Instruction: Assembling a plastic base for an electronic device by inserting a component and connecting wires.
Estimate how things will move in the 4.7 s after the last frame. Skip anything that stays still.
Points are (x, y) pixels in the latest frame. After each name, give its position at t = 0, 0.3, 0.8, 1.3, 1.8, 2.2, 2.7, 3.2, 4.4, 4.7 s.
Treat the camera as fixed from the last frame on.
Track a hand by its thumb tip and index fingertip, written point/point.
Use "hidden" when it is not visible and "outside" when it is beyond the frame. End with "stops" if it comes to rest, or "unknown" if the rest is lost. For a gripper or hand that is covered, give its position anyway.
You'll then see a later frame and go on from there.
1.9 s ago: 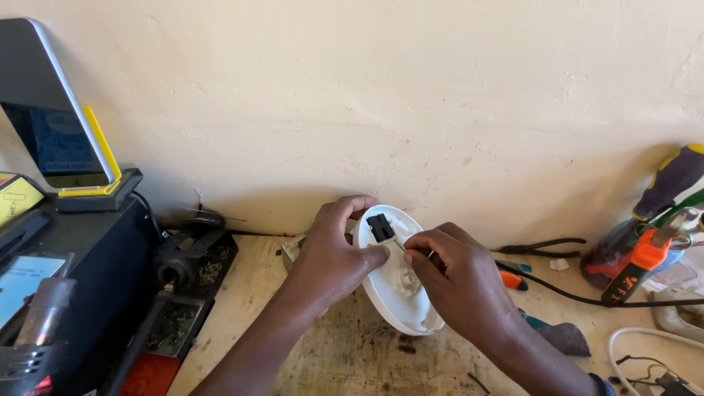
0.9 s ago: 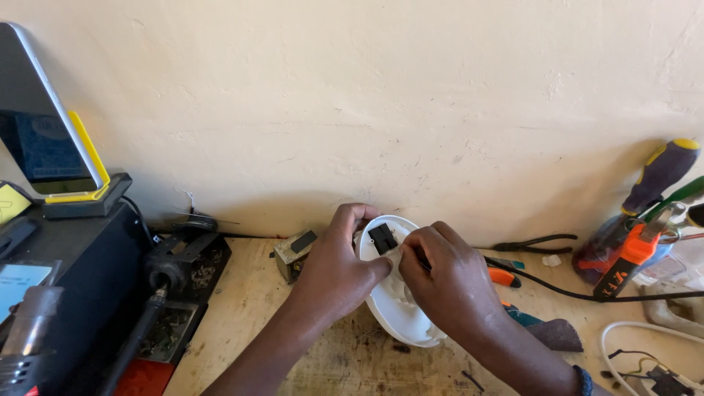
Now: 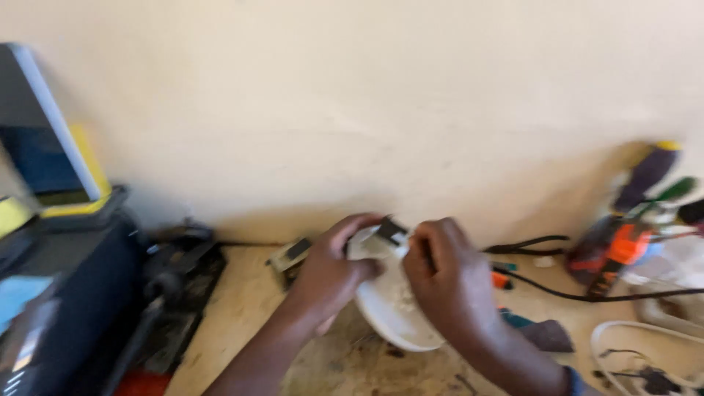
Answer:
white oval plastic base: (394, 297) (383, 302) (318, 327) (253, 362) (229, 346) stops
black plastic connector: (392, 232) (380, 242) (408, 211) (374, 245) (371, 229) (374, 223) (391, 245) (408, 257) (391, 263) (405, 273)
white power cord with plug: (621, 341) (621, 341) (621, 341) (621, 341) (621, 341) (621, 341) (621, 341) outside (593, 369) outside
thin metal tool with black handle: (410, 261) (408, 260) (411, 262) (414, 263) (418, 288) (421, 307) (424, 328) stops
left hand: (378, 272)/(387, 219) (381, 260)/(387, 222) (340, 265)/(357, 251) (287, 274)/(292, 275) (382, 244)/(380, 212) (394, 235)/(379, 204) (412, 244)/(398, 234) (432, 260)/(411, 244) (421, 258)/(426, 250) (437, 277)/(441, 266)
right hand: (416, 248)/(416, 247) (389, 265)/(398, 245) (417, 237)/(411, 224) (393, 257)/(384, 239) (412, 252)/(409, 239) (378, 280)/(385, 272) (427, 274)/(412, 271) (614, 348)/(619, 356) (424, 231)/(420, 229) (436, 251)/(423, 253)

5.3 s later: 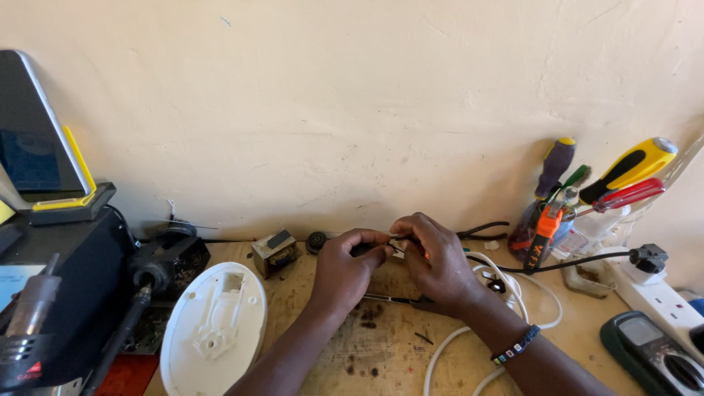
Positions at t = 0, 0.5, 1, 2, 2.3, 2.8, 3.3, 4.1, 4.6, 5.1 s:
black plastic connector: (363, 249) (367, 255) (376, 252) (343, 234) (354, 241) (353, 230) (362, 224) (366, 220) stops
white power cord with plug: (504, 284) (501, 286) (454, 325) (431, 304) (440, 299) (442, 288) (436, 286) (442, 285) (434, 285) (436, 276)
left hand: (388, 245)/(390, 234) (393, 253)/(396, 245) (398, 254)/(400, 244) (363, 229)/(366, 222) (378, 242)/(378, 234) (362, 251)/(357, 208) (369, 239)/(371, 203) (377, 245)/(378, 220) (363, 226)/(356, 192) (363, 233)/(360, 197)
right hand: (405, 242)/(394, 229) (406, 234)/(391, 233) (415, 233)/(415, 242) (374, 230)/(368, 227) (390, 237)/(387, 227) (394, 224)/(394, 216) (395, 220)/(392, 213) (385, 235)/(382, 224) stops

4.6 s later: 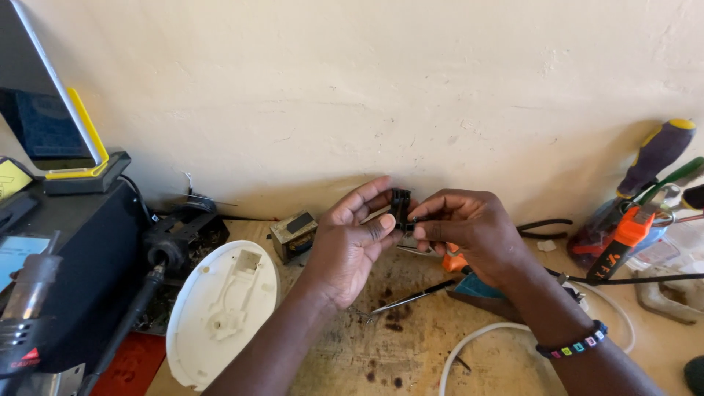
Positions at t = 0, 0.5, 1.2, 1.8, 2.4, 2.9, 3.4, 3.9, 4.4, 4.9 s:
black plastic connector: (400, 210) (399, 209) (373, 227) (361, 227) (393, 272) (366, 225) (355, 245) (361, 245) (377, 231) (379, 234)
white power cord with plug: (493, 326) (496, 326) (495, 325) (492, 322) (490, 322) (488, 321) (518, 294) (526, 289) stops
left hand: (395, 220)/(388, 177) (394, 227)/(393, 183) (400, 223)/(397, 207) (390, 217)/(386, 200) (425, 245)/(429, 250) (397, 216)/(400, 217) (374, 203)/(377, 218) (382, 204)/(388, 216) (383, 197)/(395, 196) (392, 201)/(401, 199)
right hand: (415, 233)/(416, 219) (417, 233)/(419, 220) (418, 216)/(418, 207) (432, 213)/(416, 205) (420, 221)/(417, 212) (417, 218)/(416, 209) (386, 256)/(394, 275) (393, 220)/(391, 221) (413, 212)/(412, 214) (409, 214)/(410, 216)

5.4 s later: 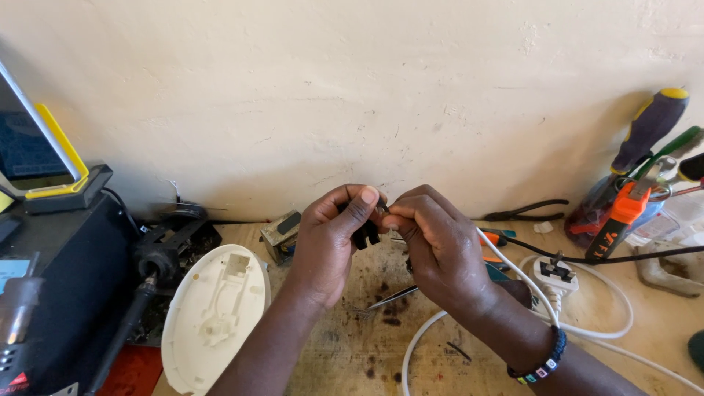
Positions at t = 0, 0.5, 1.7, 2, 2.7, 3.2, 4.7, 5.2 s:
black plastic connector: (364, 231) (344, 214) (358, 217) (363, 220) (363, 221) (367, 222) (393, 199) (365, 199)
white power cord with plug: (521, 275) (521, 268) (523, 268) (523, 267) (517, 272) (518, 275) (451, 307) (454, 306)
left hand: (371, 190)/(383, 197) (329, 187)/(345, 183) (346, 185)/(363, 176) (351, 186)/(369, 180) (346, 191)/(368, 186) (349, 193)/(371, 183) (375, 199)/(392, 190) (365, 199)/(367, 186)
right hand: (389, 210)/(384, 215) (381, 211)/(384, 214) (383, 216)/(387, 227) (385, 214)/(386, 228) (379, 220)/(381, 225) (378, 220)/(381, 225) (393, 209)/(391, 211) (409, 192)/(394, 202)

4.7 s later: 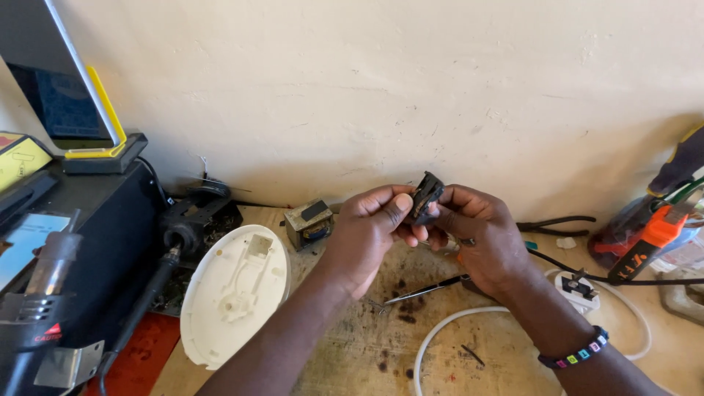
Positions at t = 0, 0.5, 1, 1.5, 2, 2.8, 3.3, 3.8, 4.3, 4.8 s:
black plastic connector: (425, 198) (394, 196) (392, 186) (395, 185) (395, 187) (396, 183) (400, 184) (403, 187) (405, 195) (400, 205)
white power cord with plug: (473, 311) (476, 311) (490, 309) (491, 308) (557, 286) (557, 281) (552, 269) (550, 267) (550, 271) (552, 281)
left hand: (408, 196)/(425, 189) (395, 196)/(396, 184) (391, 182)/(396, 180) (397, 190)/(398, 186) (385, 181)/(405, 194) (384, 177)/(405, 187) (392, 182)/(404, 189) (395, 185)/(404, 191) (397, 192)/(411, 211) (393, 206)/(407, 236)
right hand: (423, 208)/(420, 211) (441, 193)/(424, 202) (448, 232)/(433, 213) (435, 214)/(431, 197) (439, 193)/(429, 181) (426, 203)/(420, 204) (430, 203)/(422, 200) (427, 203)/(417, 200) (415, 210)/(413, 219) (412, 220)/(409, 225)

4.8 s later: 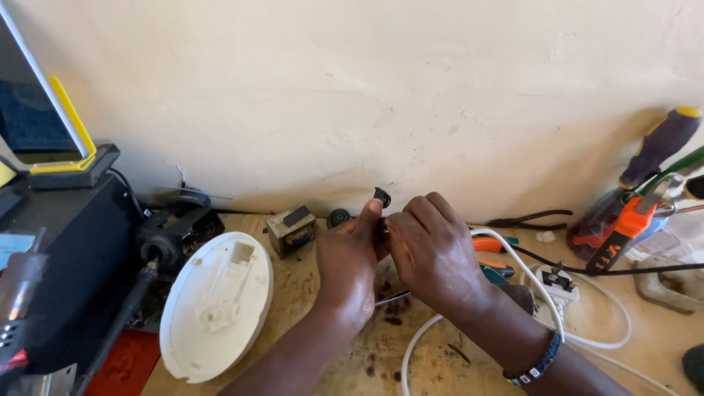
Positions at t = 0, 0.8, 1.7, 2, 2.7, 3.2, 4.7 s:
black plastic connector: (382, 206) (374, 201) (376, 207) (377, 196) (359, 189) (378, 195) (381, 201)
left hand: (375, 207)/(389, 236) (376, 204)/(380, 203) (376, 219)/(385, 216) (378, 201)/(383, 201) (360, 193)/(361, 185) (374, 198)/(373, 184) (395, 206)/(388, 192)
right hand: (392, 220)/(390, 226) (387, 219)/(399, 228) (381, 228)/(391, 237) (382, 220)/(389, 224) (414, 228)/(381, 226) (405, 215)/(394, 208) (413, 199)/(414, 193)

